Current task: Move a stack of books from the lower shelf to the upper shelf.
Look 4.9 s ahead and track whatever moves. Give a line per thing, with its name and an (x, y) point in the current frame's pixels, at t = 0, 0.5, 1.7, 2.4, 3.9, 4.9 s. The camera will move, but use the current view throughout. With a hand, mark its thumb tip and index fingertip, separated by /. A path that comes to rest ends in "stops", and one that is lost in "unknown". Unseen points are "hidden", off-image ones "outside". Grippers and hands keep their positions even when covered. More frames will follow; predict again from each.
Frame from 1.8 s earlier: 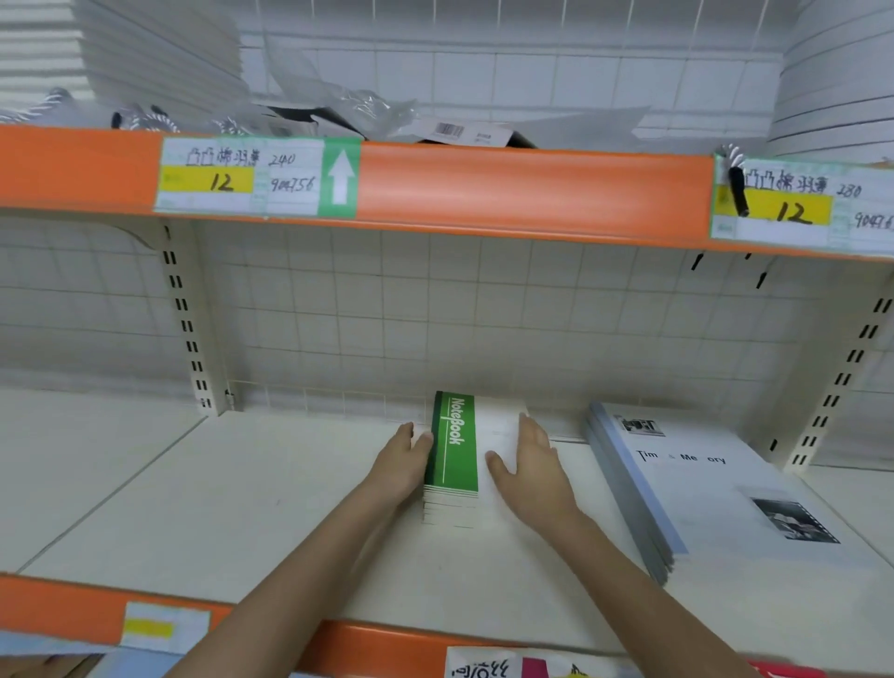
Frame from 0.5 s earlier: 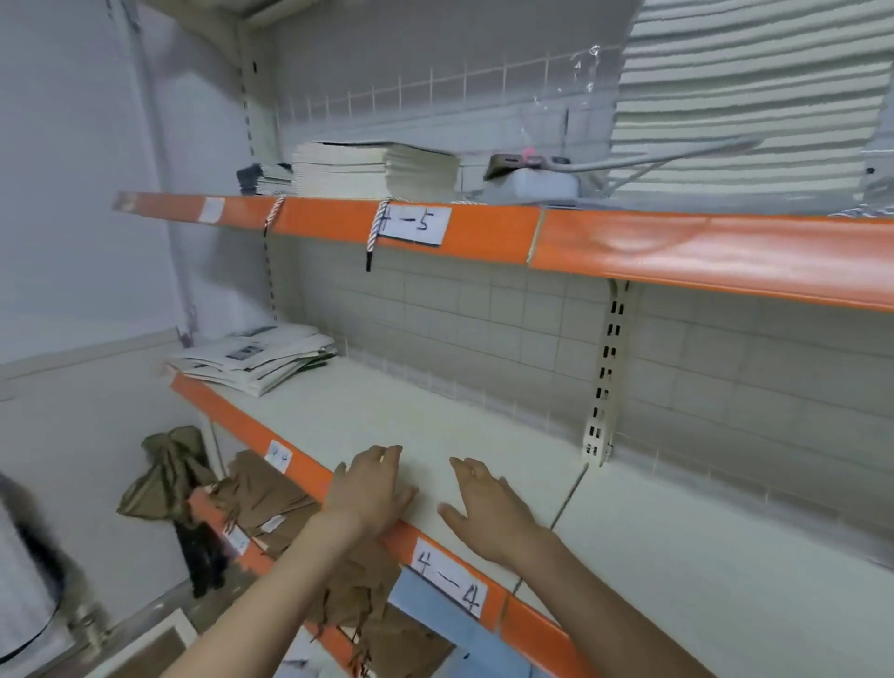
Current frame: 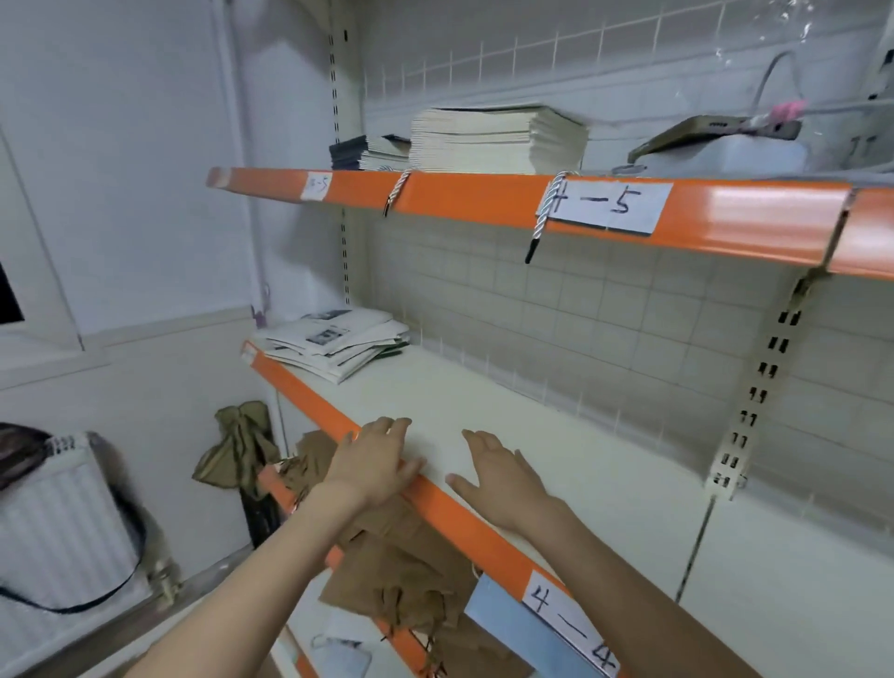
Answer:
white Time & Memory book: (335, 328) (335, 328) (335, 328) (325, 334) (373, 326) (509, 423)
left hand: (423, 450)/(410, 412) (365, 400)/(356, 374) (318, 315)/(319, 308) (323, 323)/(308, 326) (343, 311)/(350, 306) (460, 405)/(480, 379)
right hand: (447, 471)/(464, 423) (379, 404)/(394, 372) (328, 320)/(348, 307) (331, 328)/(349, 328) (390, 329)/(388, 332) (530, 434)/(533, 443)

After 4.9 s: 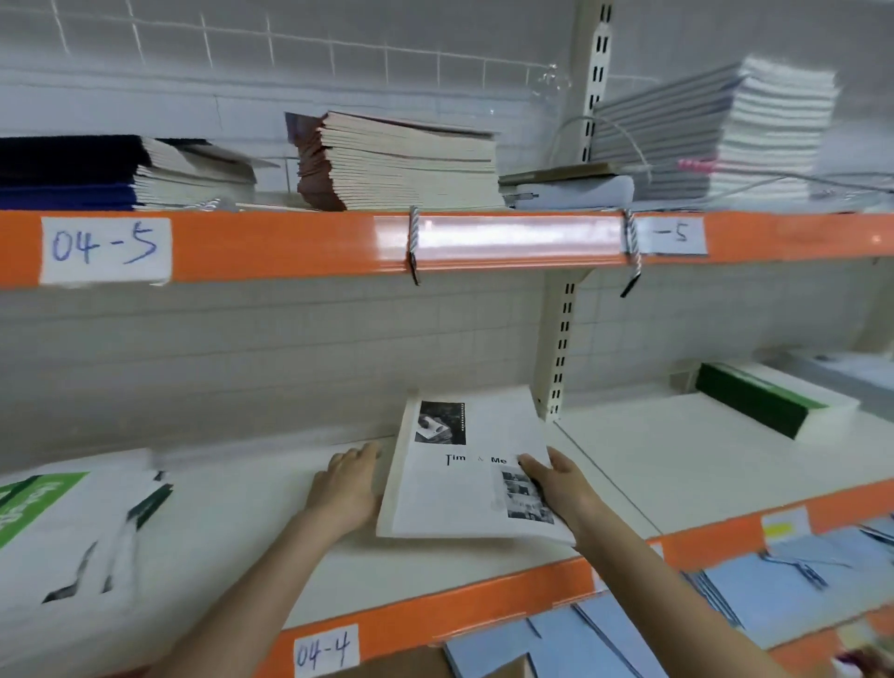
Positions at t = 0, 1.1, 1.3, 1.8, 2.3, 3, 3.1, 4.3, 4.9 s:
white Time & Memory book: (472, 466) (770, 435) (795, 413) (852, 394) outside outside outside outside outside
left hand: (386, 488)/(379, 445) (686, 430)/(664, 402) (707, 401)/(688, 374) (770, 378)/(748, 360) (860, 381)/(839, 362) outside/(874, 370) outside/(867, 367) (872, 389)/(845, 371) outside/(889, 390)
right hand: (520, 458)/(519, 465) (827, 435)/(811, 439) (852, 409)/(836, 413) outside/(892, 399) outside outside outside outside outside

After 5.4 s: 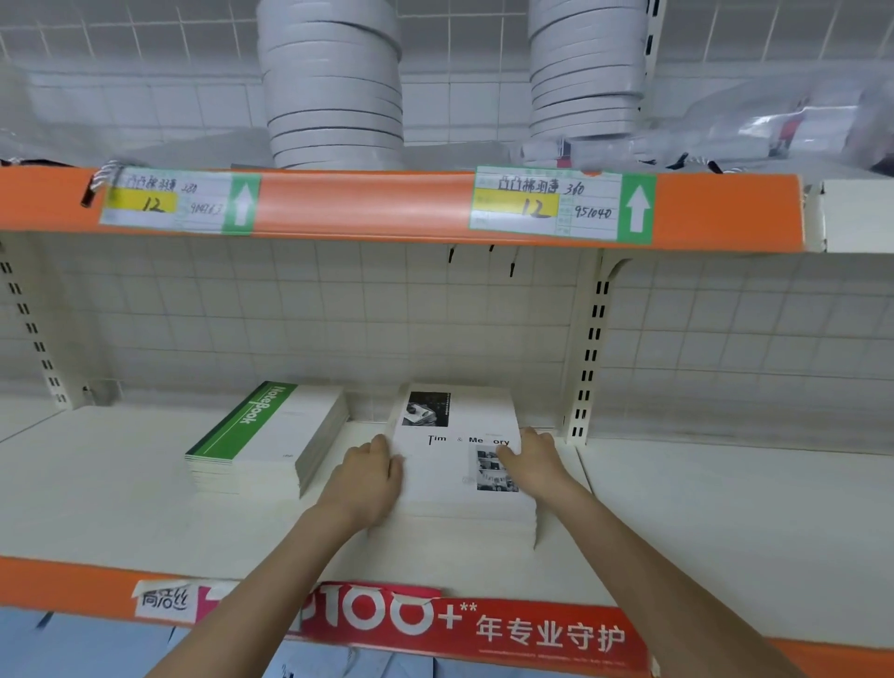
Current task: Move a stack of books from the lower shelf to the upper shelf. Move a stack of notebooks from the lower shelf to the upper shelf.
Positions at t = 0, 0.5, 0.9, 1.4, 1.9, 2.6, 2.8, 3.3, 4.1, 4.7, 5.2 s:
left hand: (395, 451)/(383, 462) (382, 442)/(365, 421) (282, 444)/(270, 416) (63, 481)/(40, 447) outside outside outside outside outside outside outside
right hand: (500, 443)/(516, 442) (454, 430)/(468, 400) (341, 437)/(357, 409) (94, 480)/(122, 425) outside outside outside outside outside outside outside

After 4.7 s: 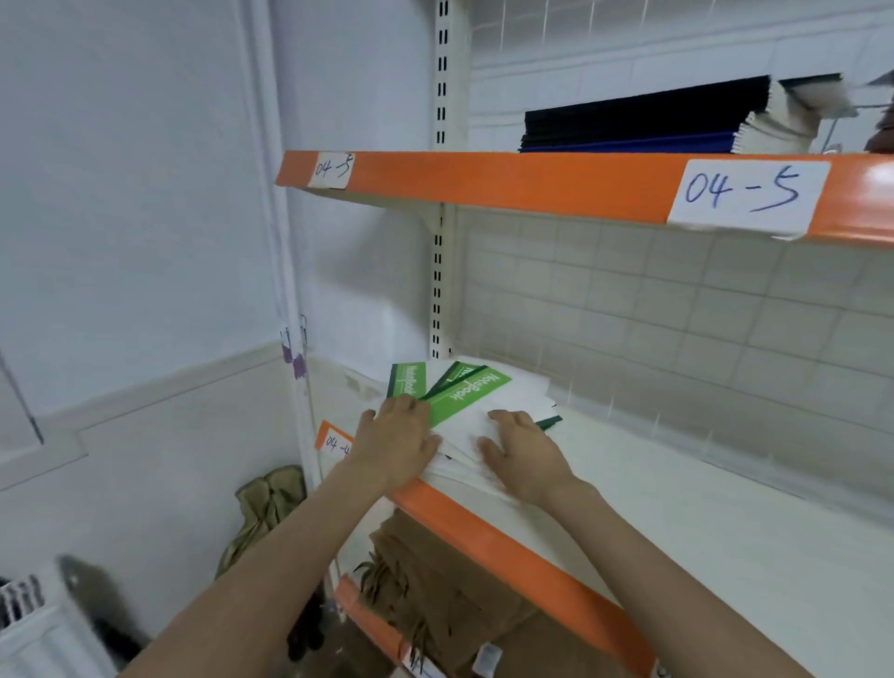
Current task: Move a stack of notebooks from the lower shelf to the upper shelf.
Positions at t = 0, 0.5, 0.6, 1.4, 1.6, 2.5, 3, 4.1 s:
bunch of green and white notebooks: (472, 401) (472, 401) (481, 392) (519, 377) (523, 380) (497, 368) (475, 369) (475, 354)
left hand: (437, 431)/(427, 409) (470, 407)/(437, 389) (473, 408)/(435, 389) (464, 358)/(449, 376) (470, 404)/(441, 393) (433, 377)/(395, 384) (425, 339)/(419, 344) (454, 363)/(448, 338)
right hand: (481, 436)/(491, 410) (483, 407)/(494, 403) (482, 407)/(493, 403) (554, 388)/(549, 381) (562, 393)/(553, 385) (528, 385)/(521, 381) (519, 385)/(511, 381) (503, 374)/(510, 371)

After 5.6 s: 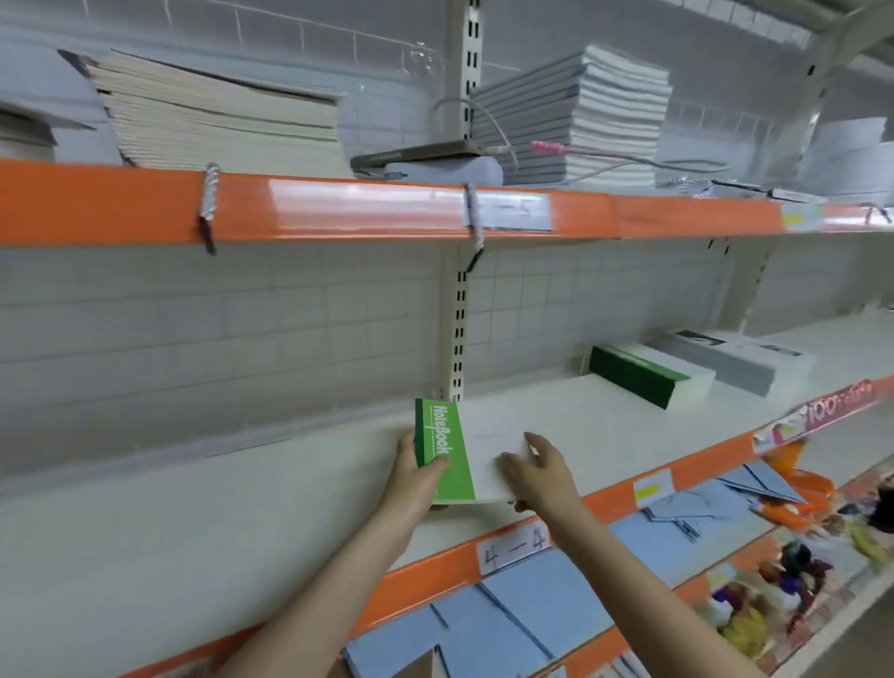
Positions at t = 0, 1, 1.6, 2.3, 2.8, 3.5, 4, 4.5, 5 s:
bunch of green and white notebooks: (472, 450) (619, 369) (639, 347) (660, 351) (660, 360) (661, 360) (677, 352) stops
left hand: (445, 455)/(434, 431) (599, 367)/(590, 358) (627, 346)/(611, 336) (645, 352)/(618, 355) (645, 372)/(634, 357) (644, 366)/(632, 360) (669, 357)/(649, 350) (670, 356)/(645, 346) (630, 398)/(565, 402)
right hand: (505, 454)/(511, 436) (646, 372)/(643, 364) (667, 346)/(661, 342) (685, 340)/(672, 332) (678, 362)/(664, 352) (680, 360)/(667, 352) (681, 357)/(658, 351) (667, 356)/(647, 349) (616, 399)/(585, 385)

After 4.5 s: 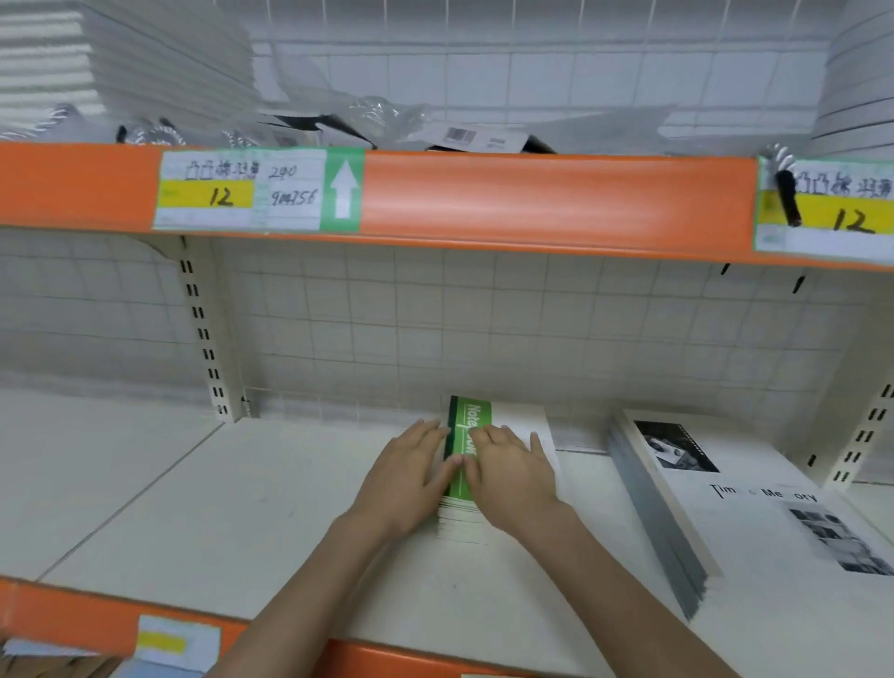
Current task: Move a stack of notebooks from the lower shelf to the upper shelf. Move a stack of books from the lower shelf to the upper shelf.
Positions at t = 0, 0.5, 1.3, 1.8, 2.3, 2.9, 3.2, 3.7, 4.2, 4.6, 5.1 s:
left hand: (458, 451)/(451, 420) (190, 486)/(198, 457) outside outside outside outside outside outside outside outside outside
right hand: (467, 449)/(471, 427) (220, 481)/(225, 443) outside outside outside outside outside outside outside outside outside

